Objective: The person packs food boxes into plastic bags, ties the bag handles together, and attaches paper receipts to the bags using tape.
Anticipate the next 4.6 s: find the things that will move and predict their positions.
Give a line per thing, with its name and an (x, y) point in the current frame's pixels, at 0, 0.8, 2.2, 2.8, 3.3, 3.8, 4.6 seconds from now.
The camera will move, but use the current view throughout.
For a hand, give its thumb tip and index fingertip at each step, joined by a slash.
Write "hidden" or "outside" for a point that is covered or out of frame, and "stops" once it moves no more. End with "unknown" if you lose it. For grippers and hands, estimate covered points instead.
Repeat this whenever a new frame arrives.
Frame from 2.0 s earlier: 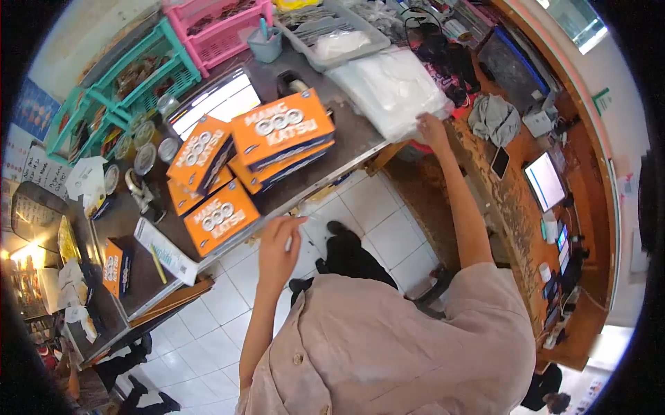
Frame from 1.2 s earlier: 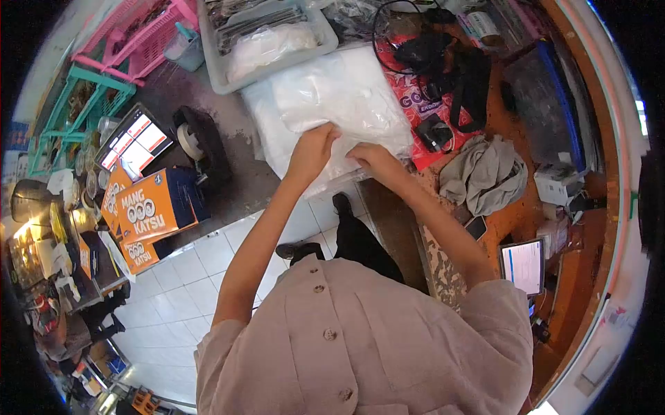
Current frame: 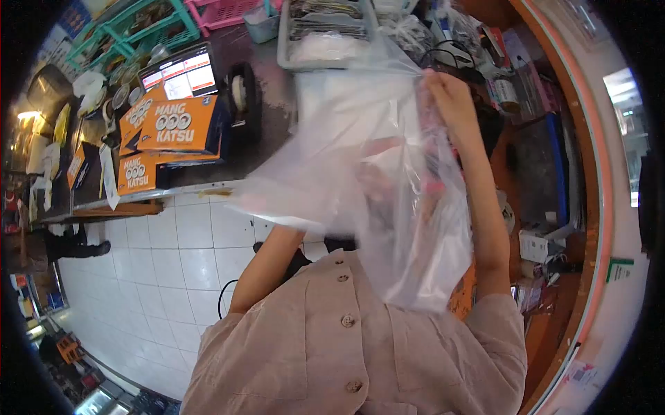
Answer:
large clear plastic bag: (369, 187) (294, 202) (355, 150) (317, 144) (331, 116) (323, 119) (345, 119)
orange and blue food box: (181, 124) (181, 124) (172, 127) (299, 118) (367, 139) (363, 115) (378, 98)
left hand: (363, 170)/(373, 148) (254, 220)/(243, 232) (313, 133)/(312, 129) (263, 125)/(278, 125) (286, 108)/(282, 93) (278, 123)/(267, 115) (307, 145)/(303, 146)
right hand: (430, 70)/(427, 88) (306, 174)/(300, 186) (159, 164)/(149, 104) (288, 137)/(313, 81) (352, 131)/(390, 111) (347, 110)/(379, 87) (366, 99)/(400, 69)

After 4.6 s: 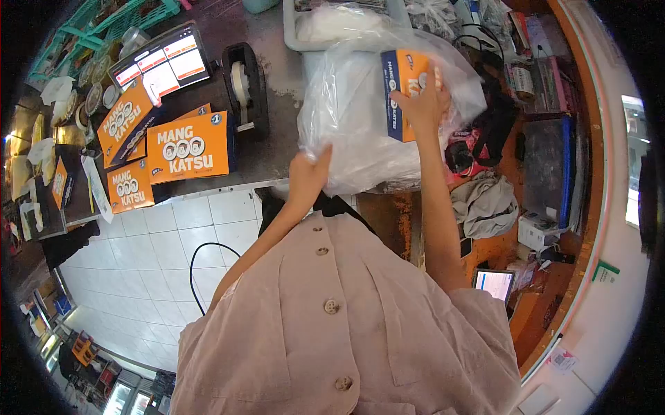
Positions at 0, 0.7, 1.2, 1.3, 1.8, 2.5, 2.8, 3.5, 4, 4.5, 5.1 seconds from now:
large clear plastic bag: (369, 114) (368, 111) (361, 104) (362, 107) (373, 107) (397, 138) (374, 120) (360, 116) (383, 110) (323, 126) (334, 130)
orange and blue food box: (409, 95) (422, 109) (400, 98) (399, 101) (424, 101) (441, 129) (378, 101) stops
orange and blue food box: (189, 147) (189, 147) (189, 147) (189, 147) (189, 147) (189, 147) (189, 147) (189, 147) (239, 118) (346, 85) (337, 99)
orange and blue food box: (197, 111) (197, 111) (197, 111) (197, 111) (197, 111) (197, 111) (197, 111) (197, 111) (197, 111) (197, 111) (180, 141)
left hand: (332, 153)/(324, 149) (308, 117)/(312, 128) (304, 119)/(307, 121) (302, 115)/(307, 117) (303, 122)/(295, 111) (349, 165)/(338, 124) (286, 121)/(307, 122) (286, 142)/(296, 142) (264, 140)/(272, 132) (302, 192)/(295, 163) (283, 205)/(281, 184)
right hand: (398, 98)/(440, 69) (410, 105)/(423, 114) (390, 100)/(415, 80) (390, 106)/(412, 80) (420, 108)/(428, 90) (440, 163)/(450, 131) (371, 104)/(396, 72) (186, 190)/(163, 134) (245, 196)/(237, 79) (342, 104)/(356, 74) (189, 169)/(156, 137)

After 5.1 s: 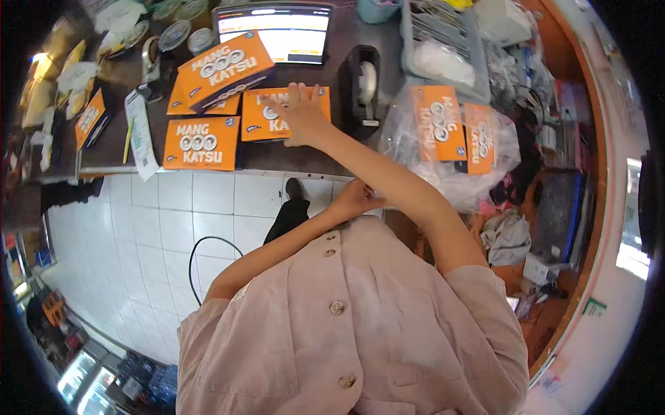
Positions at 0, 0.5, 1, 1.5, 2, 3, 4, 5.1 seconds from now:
large clear plastic bag: (445, 150) (484, 160) (504, 143) (492, 140) (455, 147) (519, 147) (301, 126) (288, 125)
orange and blue food box: (439, 122) (439, 122) (439, 122) (439, 122) (439, 122) (447, 137) (279, 123) hidden
orange and blue food box: (284, 113) (425, 115) (487, 162) (492, 137) (485, 142) (488, 137) (406, 118) (406, 118)
orange and blue food box: (224, 70) (224, 70) (224, 70) (224, 70) (224, 70) (224, 70) (203, 73) (342, 113)
left hand: (385, 202)/(381, 184) (390, 154)/(394, 138) (545, 170)/(543, 108) (488, 223)/(522, 185) (398, 225)/(407, 218) (586, 51)/(574, 59) (320, 205)/(338, 170) (298, 223)/(315, 168)
right hand: (286, 145)/(263, 99) (435, 171)/(475, 100) (492, 167)/(506, 138) (474, 164)/(479, 160) (349, 135)/(357, 145) (595, 135)/(586, 131) (192, 86)/(142, 41) (358, 140)/(365, 125)

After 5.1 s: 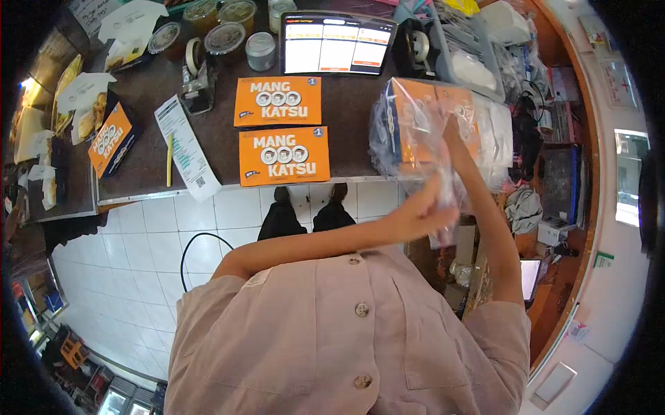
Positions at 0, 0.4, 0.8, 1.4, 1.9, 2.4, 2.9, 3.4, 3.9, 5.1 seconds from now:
large clear plastic bag: (426, 140) (423, 142) (427, 144) (453, 136) (431, 130) (431, 135) (443, 135) (513, 148) (593, 169) (500, 161)
orange and blue food box: (285, 156) (283, 157) (300, 164) (465, 193) (466, 120) (467, 117) (467, 117) (467, 117) (498, 130) (448, 128)
orange and blue food box: (279, 101) (279, 101) (279, 101) (279, 101) (279, 101) (272, 100) (479, 190) (421, 131) (545, 166) (455, 110)
left hand: (450, 216)/(452, 174) (370, 218)/(375, 199) (362, 214)/(368, 196) (469, 206)/(468, 172) (427, 194)/(422, 146) (385, 191)/(387, 178) (442, 222)/(435, 149) (517, 203)/(500, 130) (551, 128)/(538, 101) (441, 174)/(449, 121)
right hand: (437, 145)/(438, 133) (280, 187)/(259, 149) (296, 196)/(278, 146) (463, 153)/(452, 128) (462, 129)/(471, 121) (272, 134)/(256, 83) (472, 188)/(470, 142) (481, 110)/(481, 103) (530, 153)/(538, 146) (508, 226)/(510, 218)

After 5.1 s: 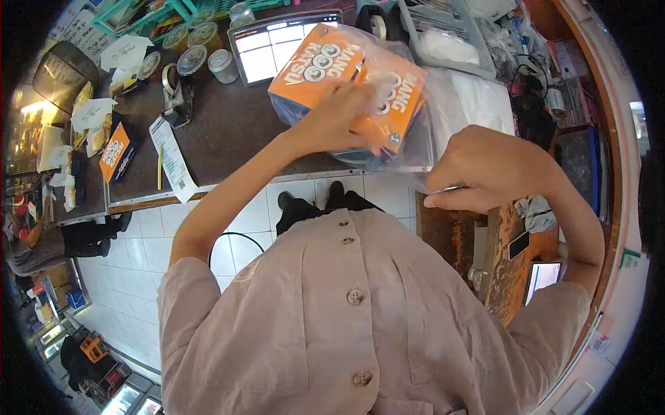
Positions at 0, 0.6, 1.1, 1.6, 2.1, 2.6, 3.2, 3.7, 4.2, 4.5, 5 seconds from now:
large clear plastic bag: (369, 109) (322, 123) (344, 112) (343, 95) (337, 95) (345, 93) (355, 88) (332, 93) stops
orange and blue food box: (390, 104) (355, 122) (389, 118) (392, 108) (378, 107) (368, 124) (368, 89) (367, 96) stops
orange and blue food box: (318, 71) (265, 129) (313, 129) (316, 111) (297, 97) (301, 113) (296, 103) stops
small clear plastic bag: hidden hidden hidden hidden hidden hidden hidden (463, 42) (470, 35) (499, 91) (450, 136)
left hand: (374, 155)/(375, 92) (207, 262)/(185, 119) (268, 121)/(281, 111) (271, 100)/(279, 92) (337, 97)/(323, 51) (341, 60)/(346, 32) (266, 59)/(250, 17) (514, 91)/(519, 58) (458, 41)/(448, 37) (497, 111)/(486, 92) (458, 182)/(440, 162)
right hand: (440, 208)/(452, 198) (501, 109)/(506, 101) (457, 53)/(456, 58) (449, 52)/(444, 58) (416, 61)/(406, 69) (350, 68)/(342, 63) (464, 36)/(463, 35) (474, 31)/(474, 32) (486, 15)/(480, 16) (463, 25)/(451, 25) (424, 46)/(414, 40)

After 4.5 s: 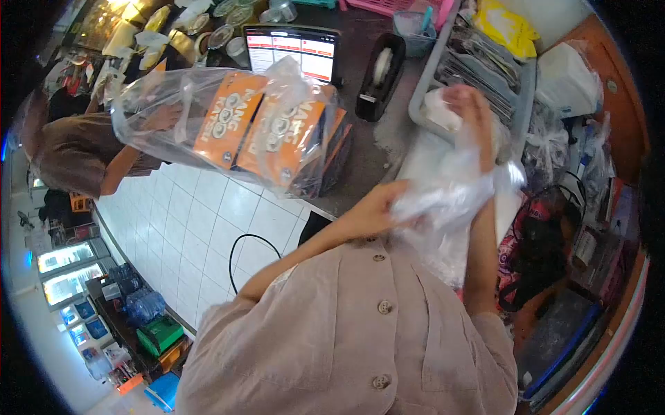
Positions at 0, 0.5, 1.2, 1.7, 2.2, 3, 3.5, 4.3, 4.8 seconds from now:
small clear plastic bag: (447, 202) (332, 216) (165, 201) (206, 214) (259, 246) (405, 207) (388, 206) (419, 205) (424, 218)
small clear plastic bag: hidden hidden hidden hidden hidden (470, 118) (470, 118) (474, 117) (525, 103)
left hand: (417, 224)/(427, 193) (276, 260)/(278, 233) (161, 207)/(166, 188) (191, 202)/(200, 198) (269, 249)/(277, 228) (372, 210)/(379, 192) (373, 188)/(383, 173) (405, 183)/(411, 170) (420, 195)/(419, 190)
right hand: (465, 93)/(454, 87) (389, 102)/(388, 91) (167, 203)/(171, 188) (242, 217)/(244, 213) (265, 263)/(281, 242) (460, 174)/(454, 163) (504, 109)/(506, 109) (499, 122)/(502, 120) (553, 103)/(548, 104)

